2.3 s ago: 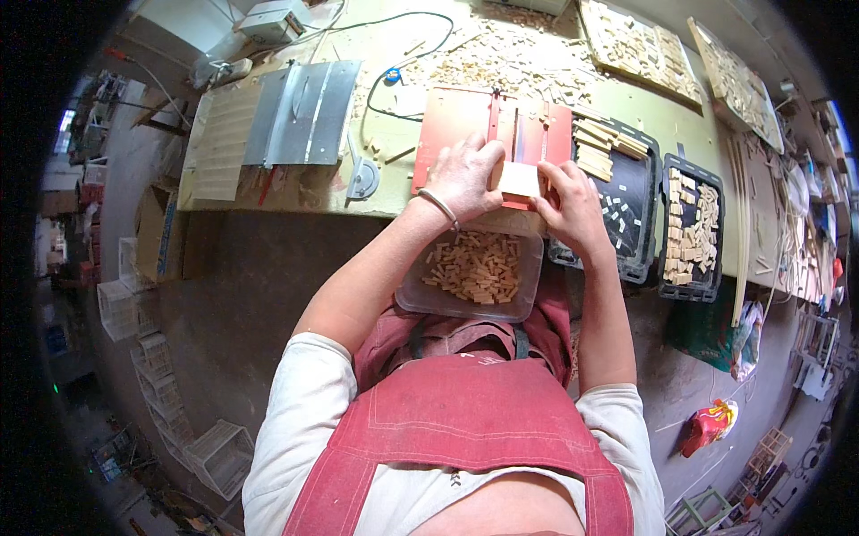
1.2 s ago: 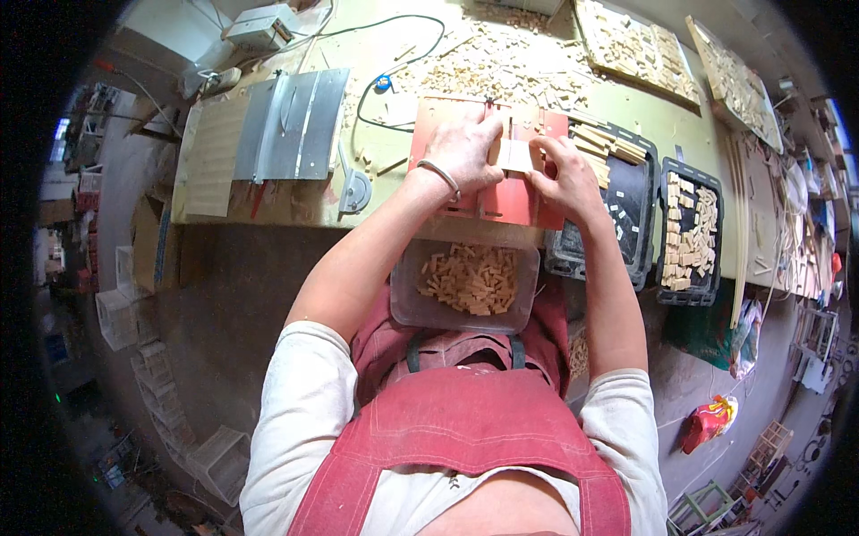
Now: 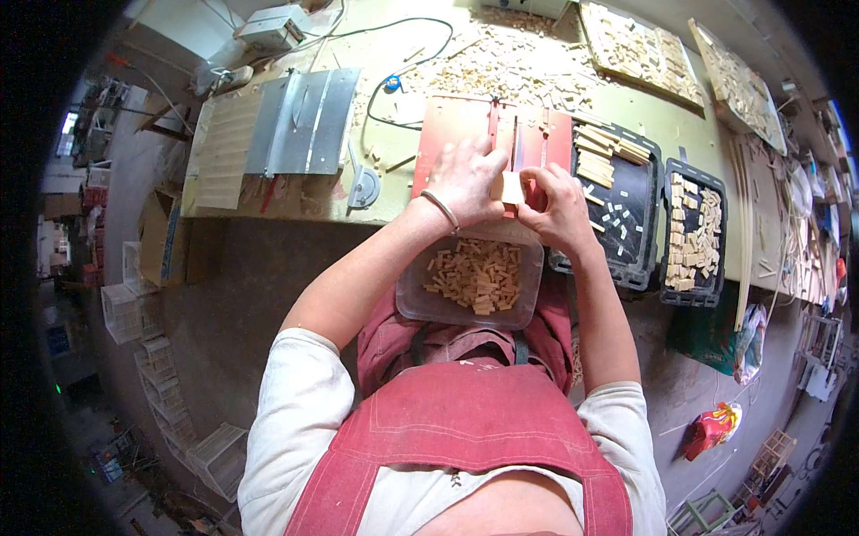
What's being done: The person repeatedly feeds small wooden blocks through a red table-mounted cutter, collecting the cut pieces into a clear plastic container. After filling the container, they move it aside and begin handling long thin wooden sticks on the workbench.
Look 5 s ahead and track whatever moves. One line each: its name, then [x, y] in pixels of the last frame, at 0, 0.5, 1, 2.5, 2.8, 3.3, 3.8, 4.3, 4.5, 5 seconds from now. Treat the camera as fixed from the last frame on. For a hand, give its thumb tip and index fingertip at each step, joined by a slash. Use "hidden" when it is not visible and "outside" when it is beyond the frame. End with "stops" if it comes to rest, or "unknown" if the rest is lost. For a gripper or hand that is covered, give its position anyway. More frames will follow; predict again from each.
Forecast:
bundle of short pale wooden strips: [510, 188] [512, 157] [532, 167] hidden hidden hidden hidden hidden hidden hidden
bundle of pale wooden strips: [595, 167] [595, 167] [595, 167] [594, 178] [555, 199] [520, 194] stops
left hand: [507, 203]/[496, 167] [501, 169]/[500, 137] [486, 183]/[491, 161] [469, 309]/[479, 276] [471, 253]/[480, 216] [495, 213]/[496, 165] [494, 208]/[494, 170] [492, 200]/[494, 172] stops
right hand: [522, 204]/[526, 181] [523, 171]/[527, 154] [519, 178]/[537, 154] [597, 195]/[608, 175] [567, 221]/[577, 191] [549, 179]/[564, 150] [570, 167]/[559, 142] [558, 220]/[555, 196] [553, 222]/[551, 192] [539, 208]/[539, 178]

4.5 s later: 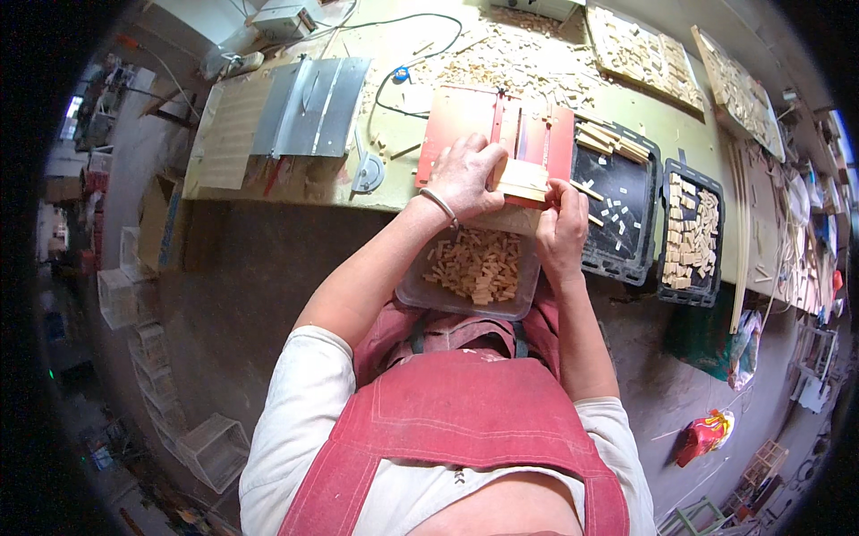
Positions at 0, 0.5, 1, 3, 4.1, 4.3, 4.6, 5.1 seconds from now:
bundle of pale wooden strips: [522, 180] [520, 179] [522, 160] [518, 150] [682, 235] [685, 222] [683, 216] hidden
left hand: [494, 191]/[498, 163] [495, 190]/[498, 160] [499, 172]/[499, 143] [504, 165]/[501, 133] [482, 299]/[501, 251] [481, 297]/[496, 254] [478, 291]/[487, 248] [481, 292]/[488, 250]
right hand: [552, 212]/[552, 183] [539, 198]/[540, 169] [542, 178]/[542, 150] [529, 167]/[533, 144] [671, 226]/[688, 228] [680, 223]/[697, 229] [676, 214]/[691, 221] [633, 165]/[636, 147]

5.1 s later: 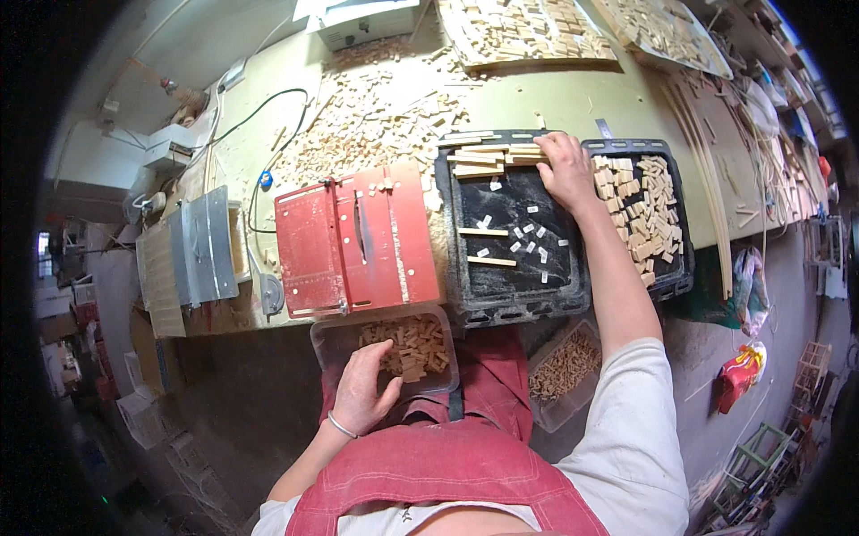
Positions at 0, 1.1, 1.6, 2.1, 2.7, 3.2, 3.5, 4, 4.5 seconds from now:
bundle of pale wooden strips: [528, 157] [528, 175] [524, 179] [523, 178] [524, 179] [524, 182] [525, 184] [530, 189] [386, 288]
left hand: [398, 382]/[388, 343] [396, 385]/[387, 349] [397, 386]/[389, 353] [398, 386]/[391, 354] [400, 385]/[393, 356] [400, 384]/[394, 357] [399, 385]/[394, 357] [400, 387]/[395, 360] [350, 326]/[331, 295]
right hand: [543, 166]/[539, 144] [541, 193]/[543, 183] [532, 193]/[536, 181] [534, 185]/[537, 182] [535, 192]/[538, 189] [539, 204]/[538, 164] [539, 201]/[540, 172] [540, 207]/[544, 179] [422, 295]/[408, 260]

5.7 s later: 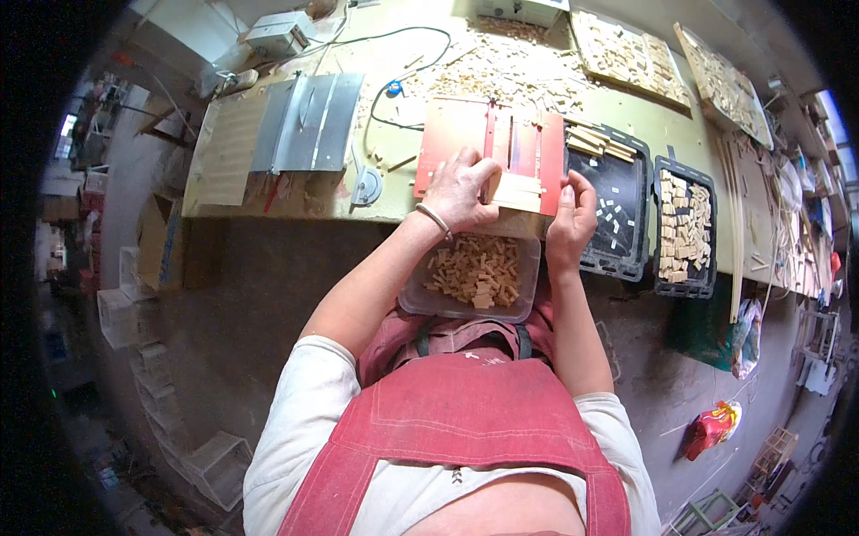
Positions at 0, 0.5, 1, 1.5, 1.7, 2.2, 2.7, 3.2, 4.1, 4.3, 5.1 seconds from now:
bundle of pale wooden strips: [517, 192] [517, 190] [516, 189] [516, 189] [516, 190] [513, 189] [514, 181] [515, 165] [527, 177] [510, 190] [509, 170]
left hand: [492, 208]/[493, 174] [493, 209]/[495, 172] [492, 205]/[495, 173] [491, 206]/[493, 171] [491, 205]/[493, 172] [490, 205]/[493, 171] [492, 197]/[493, 164] [495, 181]/[495, 151] [494, 226]/[494, 184] [498, 212]/[494, 172] [495, 190]/[496, 148]
right hand: [567, 188]/[564, 173] [545, 204]/[537, 176] [543, 202]/[543, 187] [531, 206]/[539, 179] [530, 210]/[530, 178] [527, 212]/[530, 175] [530, 201]/[532, 173] [530, 183]/[533, 155] [536, 194]/[539, 168] [519, 208]/[522, 179] [520, 188]/[520, 160]

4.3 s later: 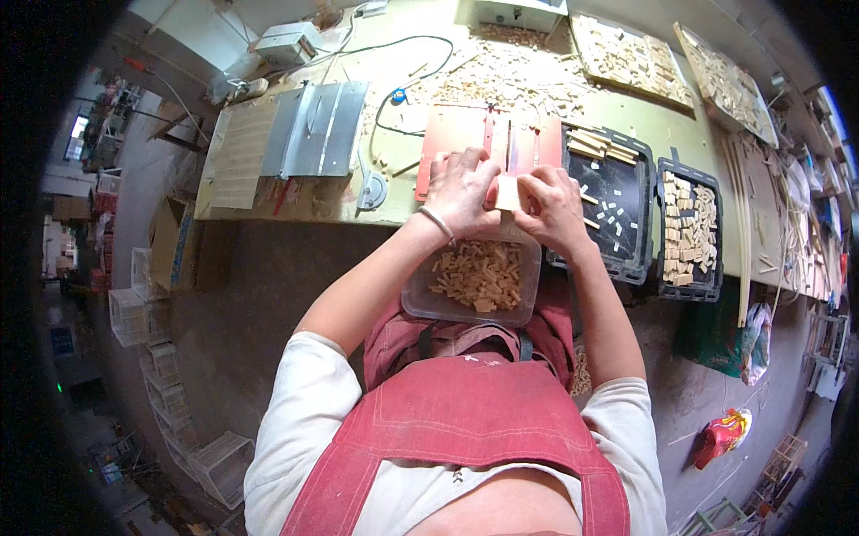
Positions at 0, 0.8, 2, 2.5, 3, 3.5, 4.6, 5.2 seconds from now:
bundle of pale wooden strips: [509, 193] [508, 174] [606, 194] [686, 198] hidden hidden hidden hidden
handful of thin wooden sticks: [588, 135] [588, 135] [588, 135] [588, 135] [588, 135] [581, 135] [598, 147] [554, 263]
left hand: [497, 215]/[493, 176] [494, 194]/[496, 153] [472, 283]/[493, 236] [485, 301]/[499, 267] [488, 303]/[496, 273] [476, 303]/[483, 271] [498, 290]/[502, 264] [550, 276]/[567, 257]
right hand: [518, 211]/[521, 183] [519, 191]/[519, 164] [599, 201]/[616, 190] [676, 195]/[691, 202] [633, 163]/[640, 151] [583, 145]/[582, 135] [595, 168]/[596, 161] [555, 279]/[560, 265]

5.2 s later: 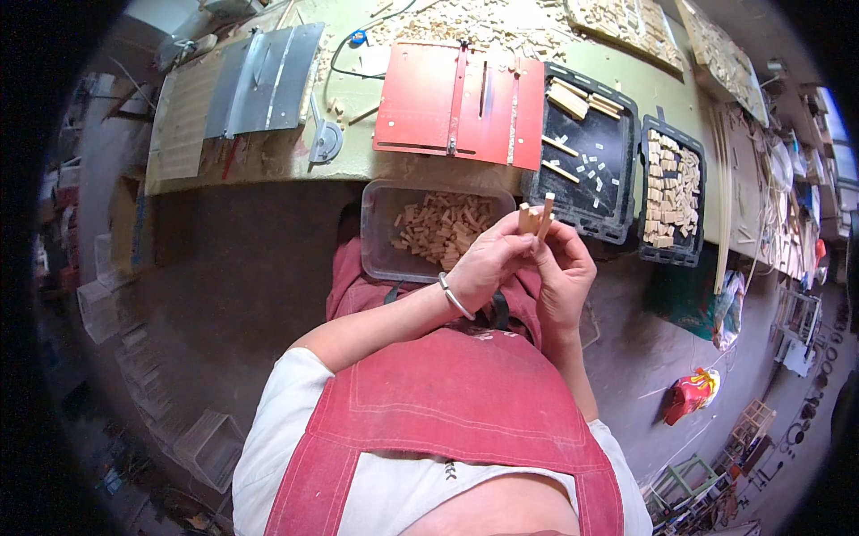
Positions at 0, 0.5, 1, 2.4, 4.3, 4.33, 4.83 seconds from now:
handful of thin wooden sticks: [534, 221] [526, 231] [523, 234] [491, 127] [493, 143] stops
left hand: [528, 235]/[547, 213] [520, 245]/[541, 220] [514, 250]/[536, 223] [455, 220]/[459, 201] [476, 168]/[469, 158] [476, 168]/[470, 157] [482, 167]/[482, 153]
right hand: [534, 239]/[539, 222] [522, 249]/[529, 235] [512, 252]/[523, 241] [503, 135]/[507, 123] [514, 158]/[518, 155] stops

